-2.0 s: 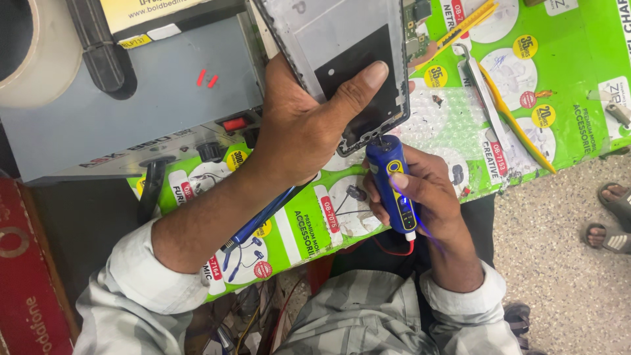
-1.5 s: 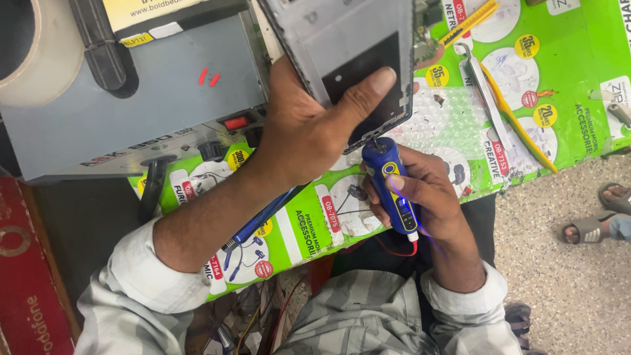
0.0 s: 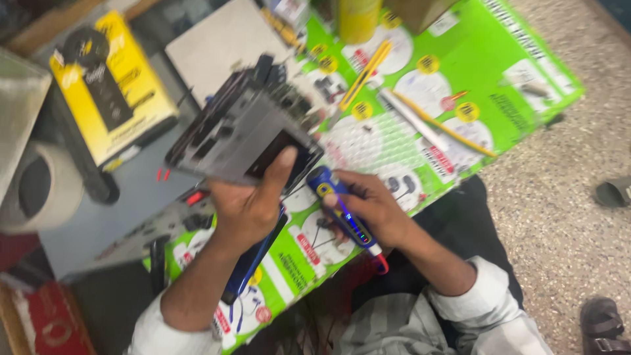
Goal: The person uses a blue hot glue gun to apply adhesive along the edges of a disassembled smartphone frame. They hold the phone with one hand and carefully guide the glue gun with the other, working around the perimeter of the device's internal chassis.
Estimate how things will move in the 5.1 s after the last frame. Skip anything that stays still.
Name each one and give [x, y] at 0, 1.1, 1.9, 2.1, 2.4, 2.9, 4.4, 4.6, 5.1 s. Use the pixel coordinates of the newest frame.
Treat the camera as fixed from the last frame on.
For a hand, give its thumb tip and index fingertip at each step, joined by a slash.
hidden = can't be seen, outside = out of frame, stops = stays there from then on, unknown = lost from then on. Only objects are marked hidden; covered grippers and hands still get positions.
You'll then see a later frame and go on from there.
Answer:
disassembled smartphone frame: [251, 138] [251, 122] [262, 118] [266, 118] [268, 119] [269, 119] [253, 124] [255, 125] [260, 124]
left hand: [292, 146]/[286, 126] [282, 141]/[288, 133] [288, 145]/[295, 136] [289, 146]/[297, 136] [292, 149]/[297, 141] [294, 150]/[300, 145] [286, 147]/[292, 140] [287, 148]/[293, 139] [289, 152]/[296, 146]
right hand: [330, 199]/[318, 195] [321, 202]/[312, 196] [318, 210]/[308, 200] [318, 210]/[307, 199] [318, 210]/[310, 203] [319, 213]/[309, 206] [328, 207]/[314, 200] [326, 208]/[314, 203] [325, 211]/[312, 202]

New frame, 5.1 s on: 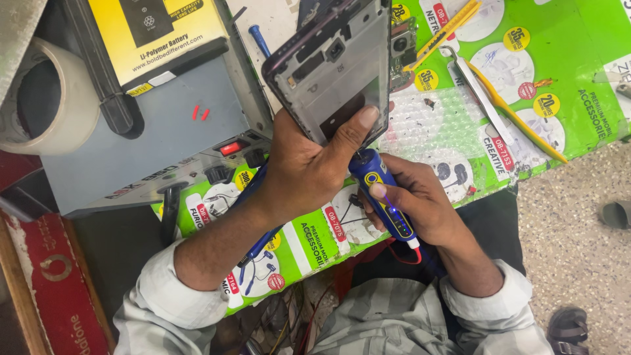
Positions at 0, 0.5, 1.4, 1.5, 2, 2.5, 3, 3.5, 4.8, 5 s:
disassembled smartphone frame: [335, 73] [327, 77] [352, 86] [349, 86] [347, 87] [339, 87] [341, 88] [332, 82] [304, 85] [306, 84]
left hand: [368, 117]/[372, 109] [364, 113]/[368, 109] [374, 129]/[379, 127] [373, 128]/[378, 127] [373, 129]/[378, 118] [370, 127]/[373, 106] [372, 128]/[368, 92] [365, 125]/[368, 119] [342, 101]/[352, 85] [347, 105]/[355, 95]
right hand: [375, 191]/[356, 177] [382, 189]/[359, 177] [381, 190]/[360, 184] [381, 190]/[360, 184] [380, 191]/[359, 183] [383, 191]/[358, 179] [383, 194]/[361, 183] [385, 190]/[362, 181] [384, 200]/[362, 189] [381, 199]/[360, 190]

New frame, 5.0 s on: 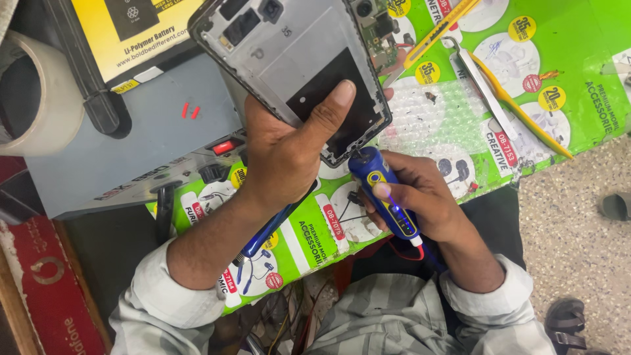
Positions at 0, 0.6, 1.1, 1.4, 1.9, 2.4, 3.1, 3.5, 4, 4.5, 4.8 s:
disassembled smartphone frame: [301, 67] [312, 69] [328, 79] [318, 72] [292, 69] [303, 69] [298, 68] [297, 63] [302, 58] [334, 58] [330, 57]
blue pen-shaped glue tool: [385, 194] [387, 190] [387, 189] [386, 188] [390, 192] [382, 192] [387, 194] [395, 186] stops
left hand: [346, 91]/[356, 79] [359, 109]/[360, 78] [365, 121]/[359, 78] [361, 112]/[359, 81] [336, 92]/[347, 68] [348, 94]/[358, 89] [339, 95]/[349, 69] [336, 87]/[343, 58] [341, 80]/[351, 55] [369, 105]/[372, 105] [365, 105]/[374, 107]
right hand: [382, 191]/[360, 180] [383, 183]/[365, 180] [381, 181]/[363, 176] [382, 180]/[360, 171] [392, 187]/[364, 177] [380, 189]/[358, 177] [383, 191]/[363, 182] [401, 180]/[370, 171] [393, 187]/[366, 177] [391, 179]/[365, 169] [391, 177]/[367, 167]

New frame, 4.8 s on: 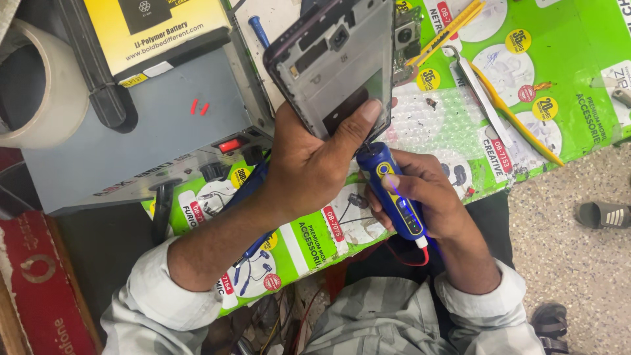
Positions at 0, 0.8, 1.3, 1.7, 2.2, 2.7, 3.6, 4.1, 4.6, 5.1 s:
disassembled smartphone frame: [337, 65] [340, 69] [345, 70] [336, 70] [343, 70] [350, 72] [319, 73] [329, 72] [353, 73] [355, 74]
left hand: [371, 111]/[378, 113] [373, 114]/[375, 116] [373, 117]/[380, 119] [369, 113]/[376, 109] [373, 117]/[375, 116] [374, 116]/[378, 111] [358, 100]/[371, 91] [365, 109]/[374, 100] [372, 121]/[375, 118] [374, 123]/[380, 123]

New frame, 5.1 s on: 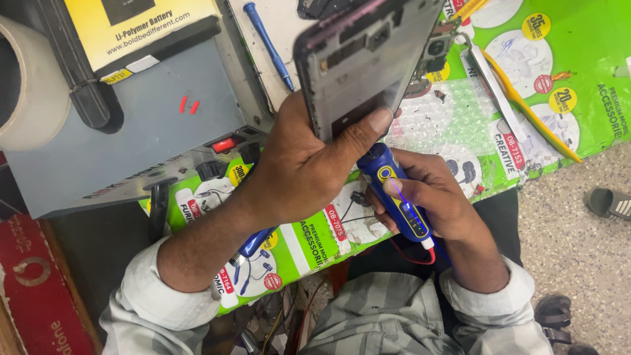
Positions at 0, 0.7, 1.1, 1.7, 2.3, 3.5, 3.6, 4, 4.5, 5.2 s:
disassembled smartphone frame: [363, 64] [365, 70] [369, 70] [370, 69] [360, 70] [317, 61] [325, 61] [321, 60] [325, 65] [384, 101]
left hand: [382, 120]/[388, 118] [382, 121]/[388, 117] [381, 124]/[390, 116] [382, 121]/[388, 117] [381, 119]/[390, 112] [361, 97]/[373, 91] [364, 99]/[376, 91] [363, 101]/[372, 92] [369, 103]/[378, 100] [393, 130]/[398, 80]

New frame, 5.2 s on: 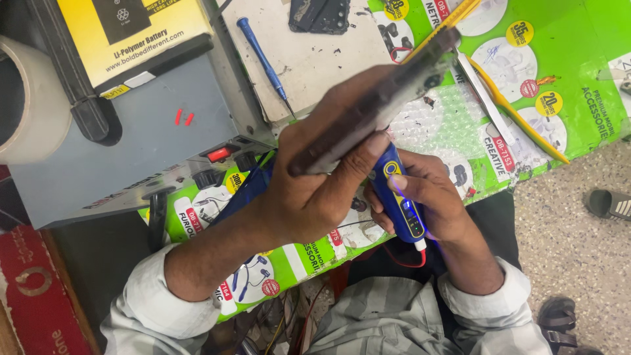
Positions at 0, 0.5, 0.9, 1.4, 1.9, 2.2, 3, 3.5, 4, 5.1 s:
disassembled smartphone frame: [373, 106] [370, 103] [361, 99] [310, 76] [295, 74] [303, 82] [304, 83] [317, 81] [298, 93] [337, 100]
blue pen-shaped glue tool: [396, 192] [399, 192] [399, 192] [398, 192] [401, 195] [432, 189] [386, 205] [382, 204] [393, 201] [388, 207]
left hand: [382, 135]/[386, 86] [378, 138]/[382, 88] [374, 136]/[377, 87] [357, 115]/[370, 97] [336, 90]/[352, 66] [314, 80]/[340, 65] [323, 91]/[348, 81] [346, 110]/[364, 101] [300, 82]/[335, 70] [357, 131]/[369, 105]
right hand: [398, 180]/[368, 175] [400, 179]/[369, 175] [401, 177]/[369, 175] [402, 180]/[371, 174] [410, 190]/[373, 180] [444, 188]/[406, 174] [383, 212]/[367, 194] [380, 212]/[367, 196] [398, 204]/[376, 190] [385, 210]/[367, 200]

